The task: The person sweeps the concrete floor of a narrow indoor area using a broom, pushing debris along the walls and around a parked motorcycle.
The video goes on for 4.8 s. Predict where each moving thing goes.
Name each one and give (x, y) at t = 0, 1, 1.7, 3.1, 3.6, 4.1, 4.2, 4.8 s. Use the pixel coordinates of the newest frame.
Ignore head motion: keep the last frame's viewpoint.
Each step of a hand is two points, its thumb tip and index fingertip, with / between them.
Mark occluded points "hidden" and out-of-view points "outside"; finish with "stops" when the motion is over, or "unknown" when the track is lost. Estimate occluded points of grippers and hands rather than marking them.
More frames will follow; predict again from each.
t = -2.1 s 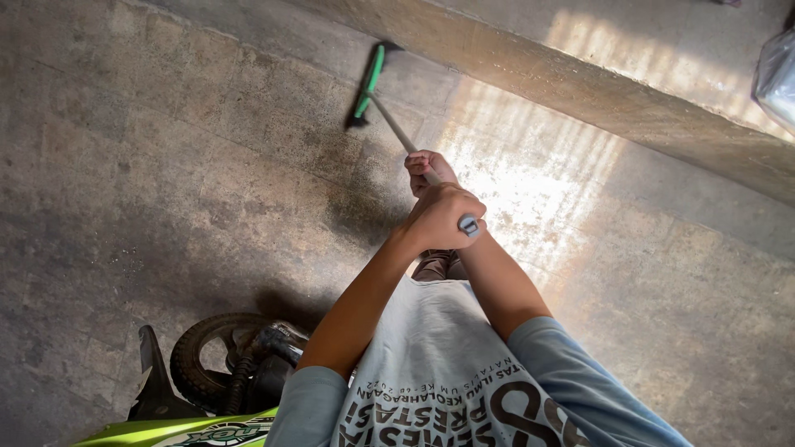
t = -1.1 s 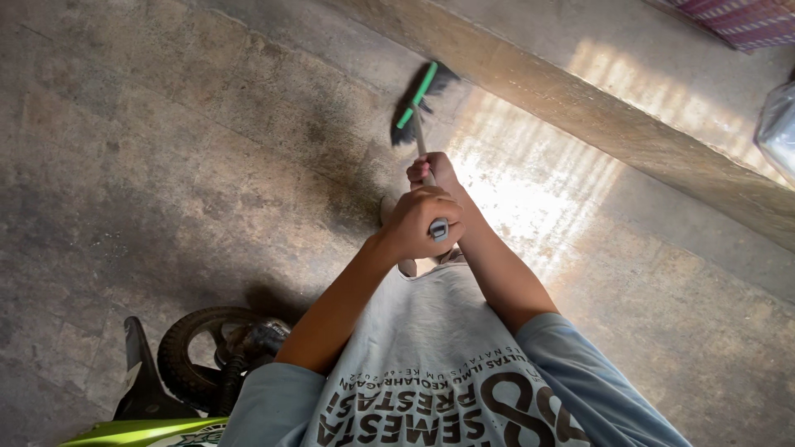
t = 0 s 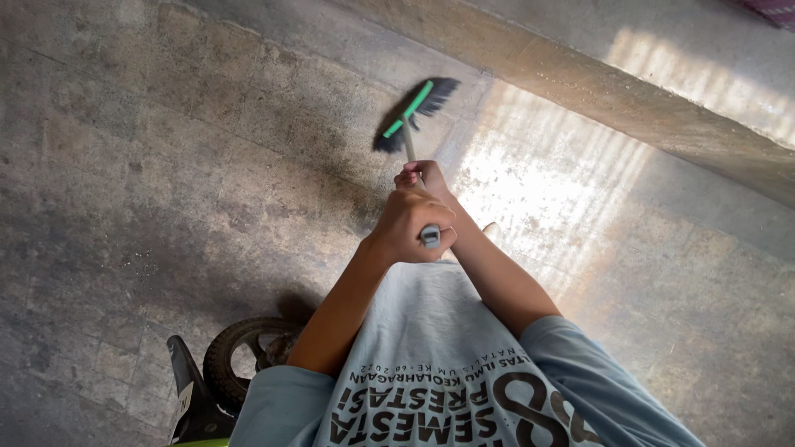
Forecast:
green broom with black bristles and grey handle: (407, 133) (383, 93) (380, 61) (596, 283) (456, 239) (516, 320) (554, 339) (421, 311)
left hand: (446, 221)/(431, 231) (421, 171)/(406, 182) (415, 68)/(392, 92) (546, 195)/(542, 201) (538, 163)/(544, 168) (507, 230)/(523, 240) (519, 244)/(515, 251) (476, 306)/(489, 318)
right hand: (409, 167)/(418, 173) (400, 135)/(403, 134) (380, 96)/(387, 107) (478, 175)/(494, 178) (456, 199)/(453, 187) (493, 268)/(499, 266) (510, 281)/(520, 288) (430, 276)/(428, 266)

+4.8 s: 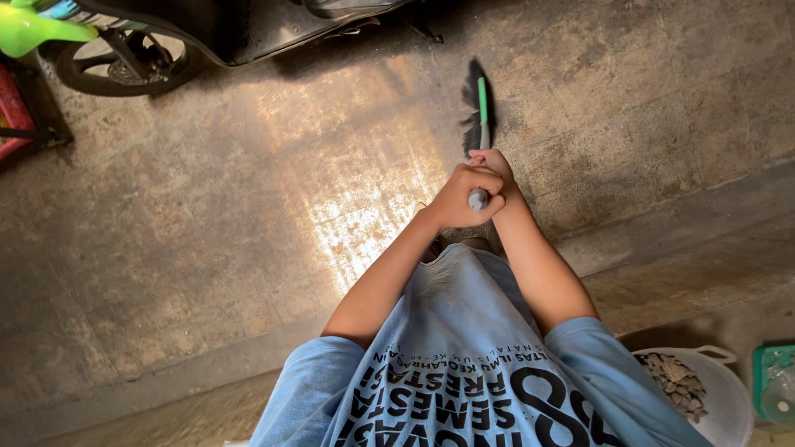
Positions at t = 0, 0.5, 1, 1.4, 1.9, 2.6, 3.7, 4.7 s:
green broom with black bristles and grey handle: (483, 129) (464, 108) (635, 83) outside (713, 223) outside outside outside
left hand: (499, 198)/(479, 198) (572, 201)/(554, 189) (663, 149)/(650, 145) outside/(770, 129) (780, 191)/(767, 183) outside outside outside
right hand: (466, 150)/(477, 156) (480, 136)/(491, 148) (586, 114)/(591, 127) (693, 134)/(690, 141) (649, 182)/(650, 181) outside outside outside

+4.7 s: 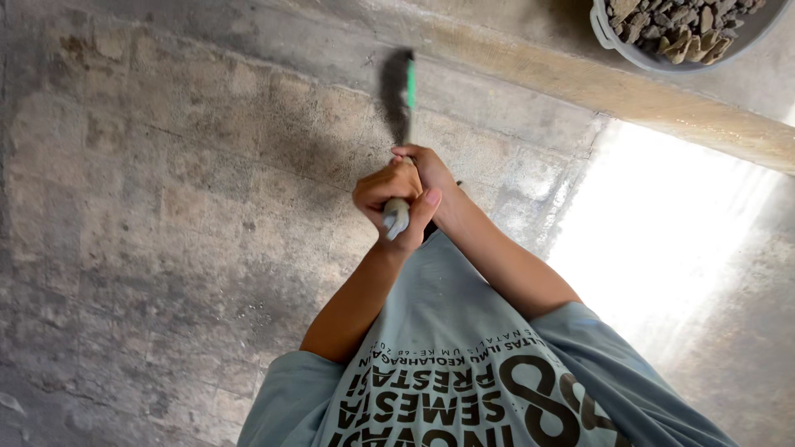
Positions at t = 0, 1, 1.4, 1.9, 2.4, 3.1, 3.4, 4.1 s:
green broom with black bristles and grey handle: (406, 118) (331, 92) (380, 170) (377, 112) (364, 144) (181, 80) (177, 103) (94, 85)
left hand: (433, 187)/(413, 205) (392, 184)/(361, 199) (306, 188)/(296, 202) (357, 158)/(342, 181) (300, 203)/(282, 217) (156, 144)/(139, 158) (96, 169)/(86, 180) (126, 129)/(114, 150)
right hand: (395, 145)/(402, 158) (346, 125)/(355, 137) (370, 166)/(358, 177) (373, 136)/(370, 140) (348, 157)/(352, 165) (209, 113)/(219, 119) (207, 124)/(209, 132) (168, 111)/(175, 117)

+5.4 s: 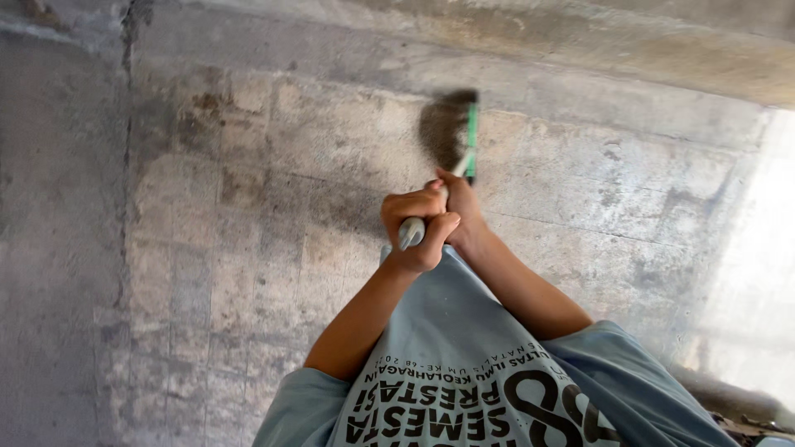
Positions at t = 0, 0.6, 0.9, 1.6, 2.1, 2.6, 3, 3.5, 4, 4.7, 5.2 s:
green broom with black bristles and grey handle: (463, 161) (385, 100) (343, 114) (287, 122) (171, 126) (216, 78) (52, 148) (120, 91) (4, 206) (52, 116) outside
left hand: (449, 212)/(431, 225) (415, 154)/(404, 175) (408, 155)/(389, 184) (257, 166)/(252, 179) (165, 169)/(163, 199) (179, 125)/(175, 137) (103, 112)/(102, 135) (94, 140)/(100, 160) (5, 157)/(6, 168) (23, 64)/(26, 73) outside
right hand: (434, 169)/(440, 185) (381, 144)/(386, 146) (361, 147)/(372, 154) (296, 157)/(297, 162) (208, 152)/(217, 160) (259, 124)/(258, 129) (138, 150)/(140, 155) (192, 131)/(201, 132) (88, 191)/(99, 194) (136, 120)/(141, 126) (32, 62)/(41, 63)

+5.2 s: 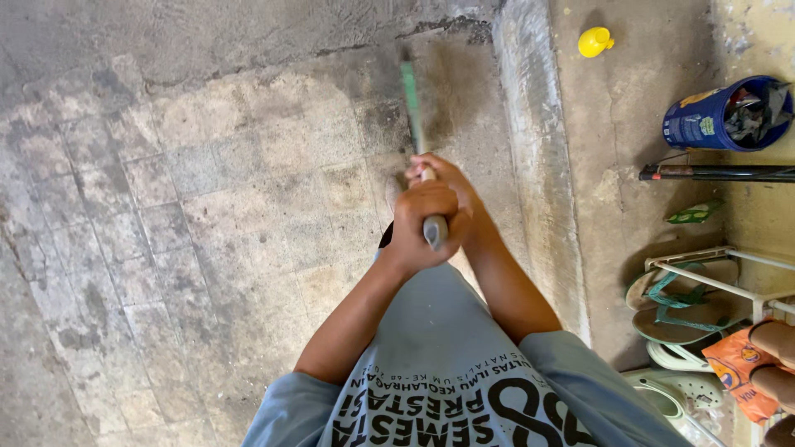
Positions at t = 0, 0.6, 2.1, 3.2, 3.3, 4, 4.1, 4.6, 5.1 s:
green broom with black bristles and grey handle: (417, 128) (427, 54) (439, 5) outside outside outside outside (220, 12) outside
left hand: (461, 212)/(449, 223) (463, 88)/(459, 94) (498, 49)/(477, 61) (485, 32)/(466, 42) (478, 29)/(467, 39) (431, 6)/(414, 20) (416, 4)/(399, 18) outside outside
right hand: (418, 159)/(420, 166) (437, 105)/(440, 110) (429, 74)/(437, 80) (442, 59)/(448, 65) (445, 65)/(449, 71) (394, 48)/(403, 52) (395, 51)/(402, 56) (280, 59)/(297, 59) outside

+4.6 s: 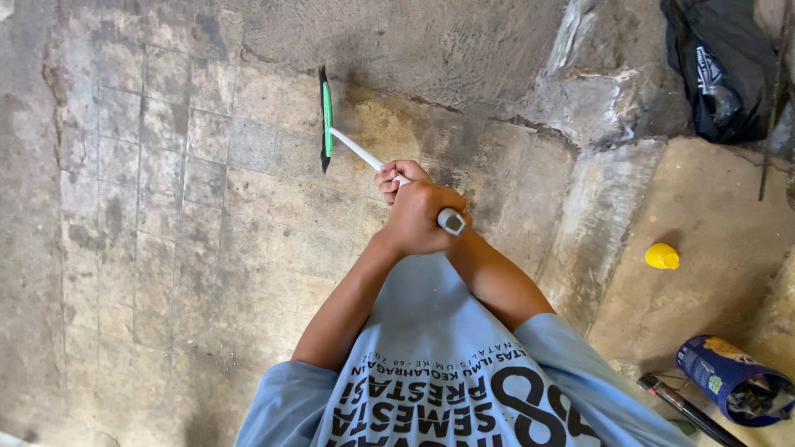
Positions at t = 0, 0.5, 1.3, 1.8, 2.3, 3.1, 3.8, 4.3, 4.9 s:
green broom with black bristles and grey handle: (354, 148) (522, 86) (557, 18) outside outside outside outside outside outside
left hand: (462, 223)/(453, 222) (516, 164)/(495, 169) (661, 79)/(643, 84) (548, 28)/(547, 20) outside outside outside outside outside
right hand: (382, 172)/(396, 177) (488, 123)/(490, 133) (549, 65)/(553, 78) (476, 30)/(452, 33) (503, 6)/(501, 14) outside outside outside outside

